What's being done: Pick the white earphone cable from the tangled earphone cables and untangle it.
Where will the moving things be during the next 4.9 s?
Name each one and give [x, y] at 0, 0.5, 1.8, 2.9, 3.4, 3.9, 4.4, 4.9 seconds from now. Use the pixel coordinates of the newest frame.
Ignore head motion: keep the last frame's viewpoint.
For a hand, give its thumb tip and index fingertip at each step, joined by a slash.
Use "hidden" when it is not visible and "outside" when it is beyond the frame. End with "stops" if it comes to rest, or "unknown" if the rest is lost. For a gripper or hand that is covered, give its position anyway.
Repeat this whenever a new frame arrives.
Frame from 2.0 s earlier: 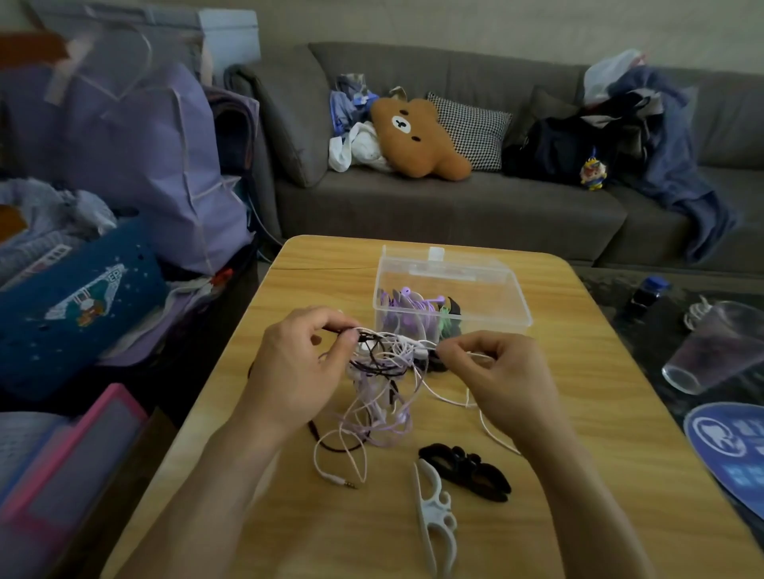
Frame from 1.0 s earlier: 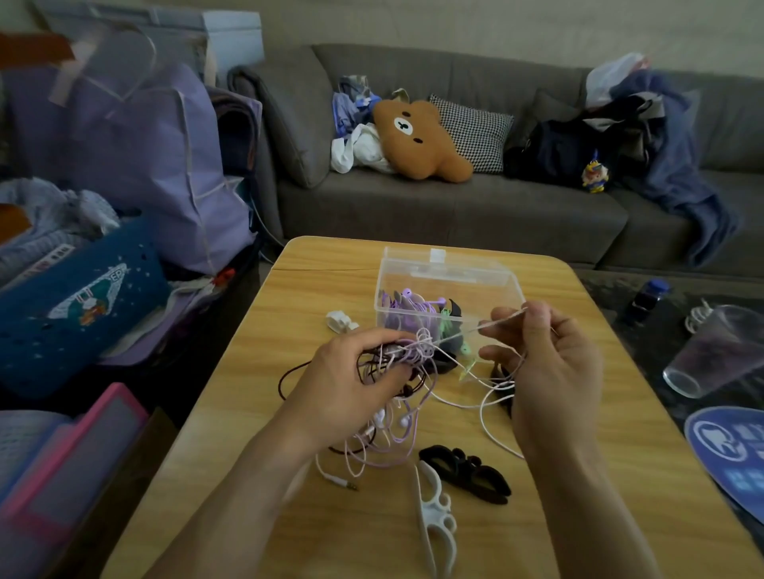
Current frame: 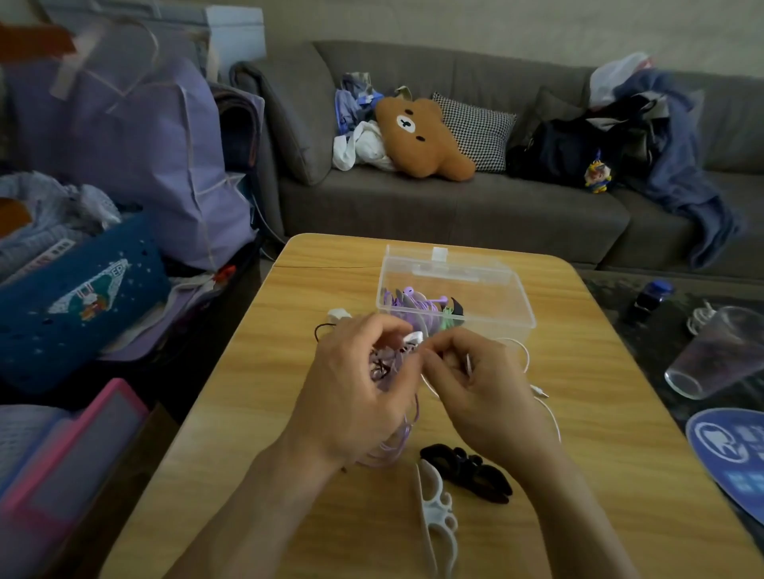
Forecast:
tangled bundle of earphone cables: [389, 380] [387, 392] [385, 413] [402, 413] [396, 407] [399, 402] [406, 410] [401, 415]
white earphone cable: [427, 364] [424, 358] [425, 360] [428, 364] [433, 354] [436, 354] [455, 364] [465, 373]
left hand: [418, 352]/[414, 333] [385, 338]/[379, 342] [387, 368]/[401, 366] [407, 383]/[411, 368] [415, 373]/[416, 337] [413, 361]/[411, 351] [426, 367]/[413, 365] [419, 370]/[415, 350]
right hand: [420, 351]/[420, 366] [424, 343]/[424, 358] [427, 337]/[417, 361] [430, 329]/[420, 355] [431, 332]/[428, 356] [442, 336]/[440, 363] [461, 341]/[457, 359] [465, 342]/[458, 360]

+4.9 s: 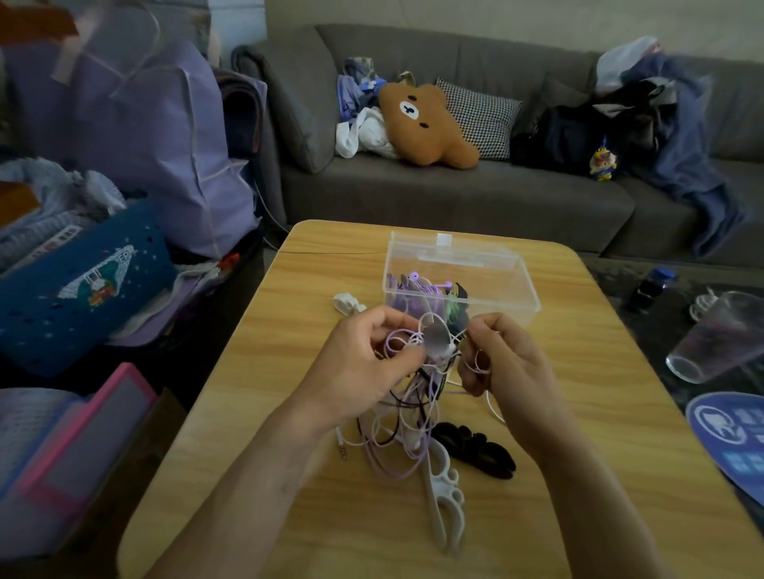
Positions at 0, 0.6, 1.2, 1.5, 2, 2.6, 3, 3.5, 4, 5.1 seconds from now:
tangled bundle of earphone cables: [408, 394] [402, 408] [385, 406] [381, 399] [396, 392] [394, 389] [418, 357] [380, 428] [368, 338] [383, 377]
white earphone cable: [470, 353] [470, 358] [501, 356] [514, 368] [509, 336] [511, 336] [515, 338] [440, 362] [425, 337] [429, 349]
left hand: [426, 350]/[422, 331] [426, 356]/[420, 345] [383, 334]/[373, 349] [378, 326]/[359, 324] [404, 327]/[397, 317] [386, 319]/[371, 306] [430, 337]/[444, 308] [410, 372]/[412, 370] [340, 278]/[344, 269] [385, 340]/[385, 338]
right hand: [470, 323]/[464, 341] [416, 353]/[411, 355] [543, 306]/[517, 305] [572, 304]/[563, 307] [421, 355]/[420, 338] [425, 345]/[421, 350] [435, 332]/[420, 330] [458, 319]/[449, 334] [418, 362]/[417, 346] [410, 368]/[407, 358]

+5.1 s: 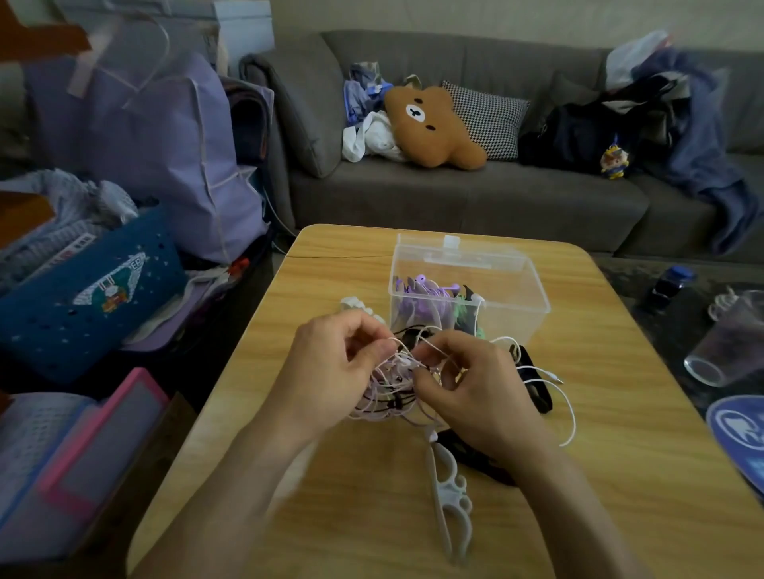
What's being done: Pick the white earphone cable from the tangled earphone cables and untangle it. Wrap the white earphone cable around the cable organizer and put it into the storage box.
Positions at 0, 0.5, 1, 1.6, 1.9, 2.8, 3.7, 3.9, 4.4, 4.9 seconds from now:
tangled bundle of earphone cables: [387, 382] [374, 404] [384, 403] [346, 362] [364, 380] stops
white earphone cable: [436, 352] [430, 359] [442, 347] [515, 381] [517, 384] [534, 394] [578, 413] [574, 399] [525, 402] [543, 325]
left hand: [390, 344]/[390, 342] [391, 337]/[390, 339] [398, 355]/[399, 335] [322, 307]/[320, 312] [319, 320]/[304, 292] [462, 366]/[456, 355] [543, 398]/[546, 406] [490, 362]/[496, 381] [468, 325]/[479, 334] [456, 359]/[451, 381]
right hand: [417, 372]/[413, 362] [400, 368]/[390, 344] [415, 346]/[407, 341] [534, 316]/[535, 313] [543, 351]/[542, 350] [582, 366]/[606, 326] [620, 294]/[556, 313] [711, 289]/[652, 292] [583, 338]/[644, 289] [607, 298]/[606, 305]

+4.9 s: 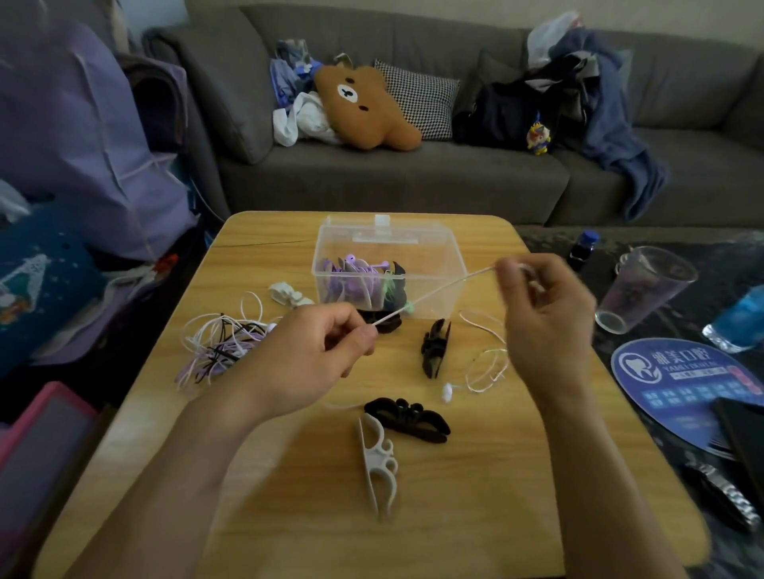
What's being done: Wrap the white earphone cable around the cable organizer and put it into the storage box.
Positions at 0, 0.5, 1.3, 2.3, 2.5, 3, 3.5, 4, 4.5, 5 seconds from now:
white earphone cable: [448, 289] [508, 351] [366, 322] [383, 319] [368, 317] [344, 311] [358, 318] [345, 309] [351, 336] [325, 324]
left hand: [373, 330]/[369, 352] [376, 336]/[378, 350] [351, 313]/[370, 309] [347, 324]/[357, 345] [337, 307]/[340, 326] [345, 318]/[361, 305] [346, 305]/[344, 330] [350, 324]/[366, 309] [351, 307]/[326, 357] [318, 308]/[288, 330]
right hand: [501, 259]/[499, 265] [386, 312]/[378, 305] [384, 336]/[384, 347] [409, 314]/[413, 330] [395, 321]/[397, 346] [328, 355]/[338, 382] [391, 305]/[385, 332] [338, 353]/[349, 383] [373, 339]/[374, 337] [387, 319]/[380, 316]

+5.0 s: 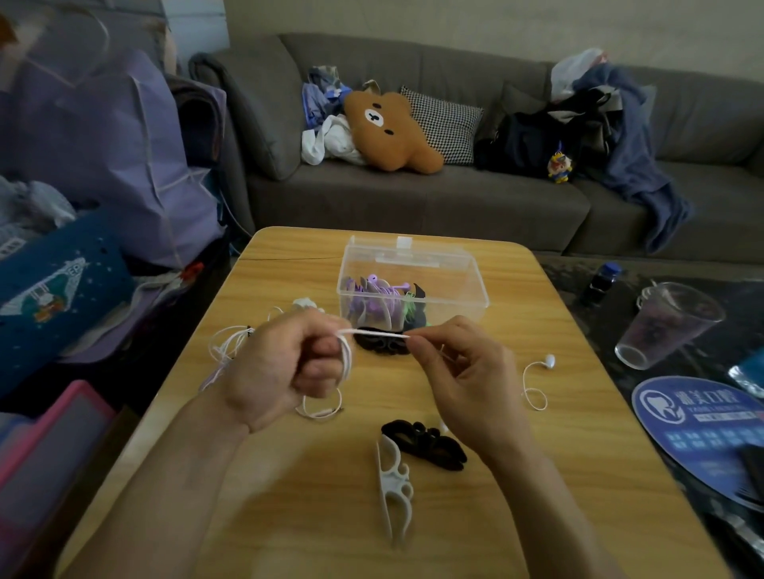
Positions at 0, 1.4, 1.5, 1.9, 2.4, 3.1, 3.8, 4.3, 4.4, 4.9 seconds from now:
white earphone cable: [351, 344] [376, 346] [384, 351] [374, 371] [340, 318] [367, 354] [361, 310] [385, 357] [361, 332] [261, 288]
left hand: [346, 329]/[317, 348] [376, 355]/[389, 369] [387, 361]/[391, 379] [386, 345]/[350, 378] [359, 328]/[365, 313] [367, 339]/[341, 362] [379, 332]/[396, 315] [380, 337]/[365, 381] [348, 311]/[342, 355] [221, 267]/[248, 292]
right hand: [410, 342]/[403, 339] [385, 364]/[381, 362] [397, 356]/[401, 349] [424, 344]/[425, 342] [348, 398]/[340, 375] [413, 360]/[417, 358] [361, 382]/[358, 397] [400, 376]/[401, 379] [407, 369]/[408, 374] [489, 337]/[490, 349]

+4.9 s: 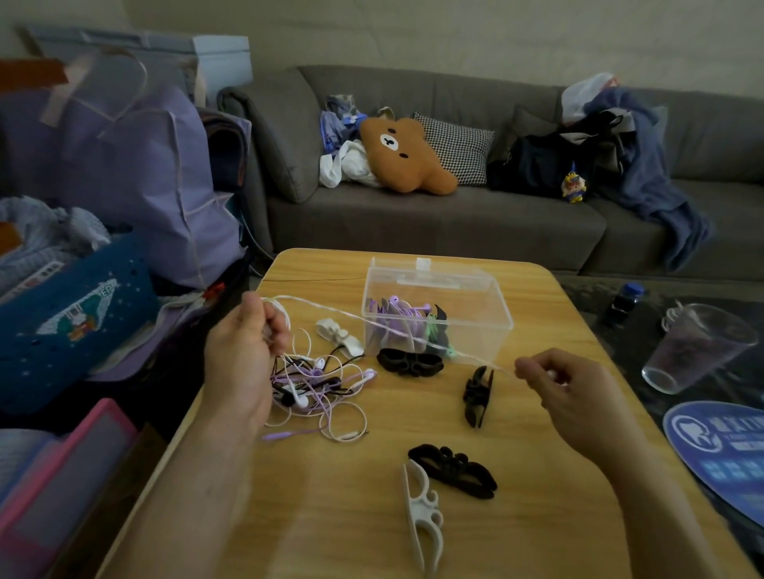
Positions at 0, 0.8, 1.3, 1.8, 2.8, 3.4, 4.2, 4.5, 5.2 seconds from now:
white earphone cable: [292, 310] [410, 397] [361, 318] [435, 365] [426, 376] [389, 357] [402, 381] [449, 383] [448, 383]
white cable organizer: [423, 512] [423, 512] [423, 512] [423, 512] [423, 512] [423, 512] [423, 512] [423, 512] [396, 443]
left hand: [254, 290]/[281, 315] [421, 352]/[383, 403] [377, 332]/[386, 299] [429, 353]/[421, 397] [421, 365]/[420, 406] [383, 340]/[392, 383] [396, 343]/[395, 347] [424, 397]/[402, 387] [397, 399]/[416, 390]
right hand: [516, 359]/[517, 373] [445, 390]/[445, 393] [419, 390]/[409, 399] [462, 368]/[457, 365] [430, 384]/[421, 382] [408, 370]/[394, 357] [410, 372]/[401, 380] [454, 367]/[447, 374] [455, 376]/[432, 388]

